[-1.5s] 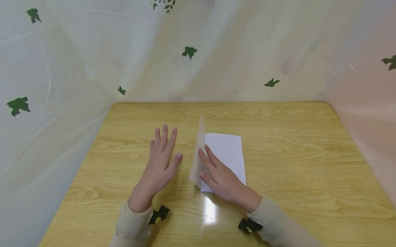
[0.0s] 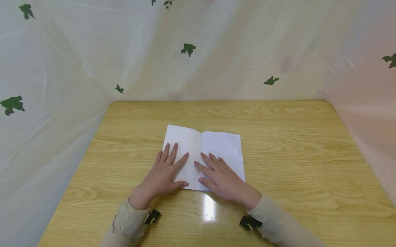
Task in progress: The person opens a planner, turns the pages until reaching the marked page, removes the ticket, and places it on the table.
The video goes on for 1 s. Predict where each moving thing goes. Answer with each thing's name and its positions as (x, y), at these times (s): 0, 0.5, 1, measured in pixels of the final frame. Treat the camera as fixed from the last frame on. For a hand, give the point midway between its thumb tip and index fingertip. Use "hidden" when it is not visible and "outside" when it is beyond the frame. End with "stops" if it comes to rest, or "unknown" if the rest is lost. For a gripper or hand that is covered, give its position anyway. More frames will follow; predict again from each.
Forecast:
right hand: (197, 171) (220, 151) (229, 143)

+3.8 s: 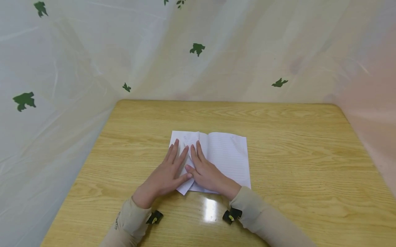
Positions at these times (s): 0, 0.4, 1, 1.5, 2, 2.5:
right hand: (190, 155) (188, 157) (187, 160) (185, 172) (187, 178) (191, 180)

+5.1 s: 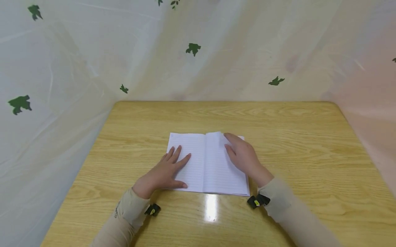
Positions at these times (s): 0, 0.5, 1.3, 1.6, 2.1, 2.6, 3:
right hand: (225, 139) (207, 151) (198, 157) (195, 158) (191, 161) (191, 167) (193, 168)

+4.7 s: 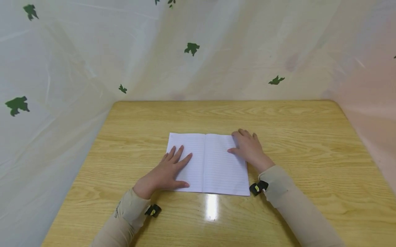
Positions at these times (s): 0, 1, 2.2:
right hand: (231, 142) (242, 136) (236, 140)

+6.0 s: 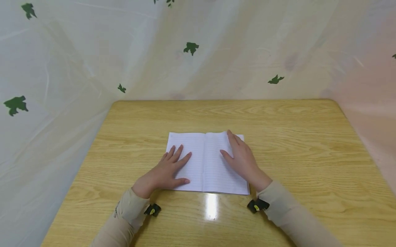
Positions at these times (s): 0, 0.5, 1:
right hand: (225, 141) (211, 149) (201, 156)

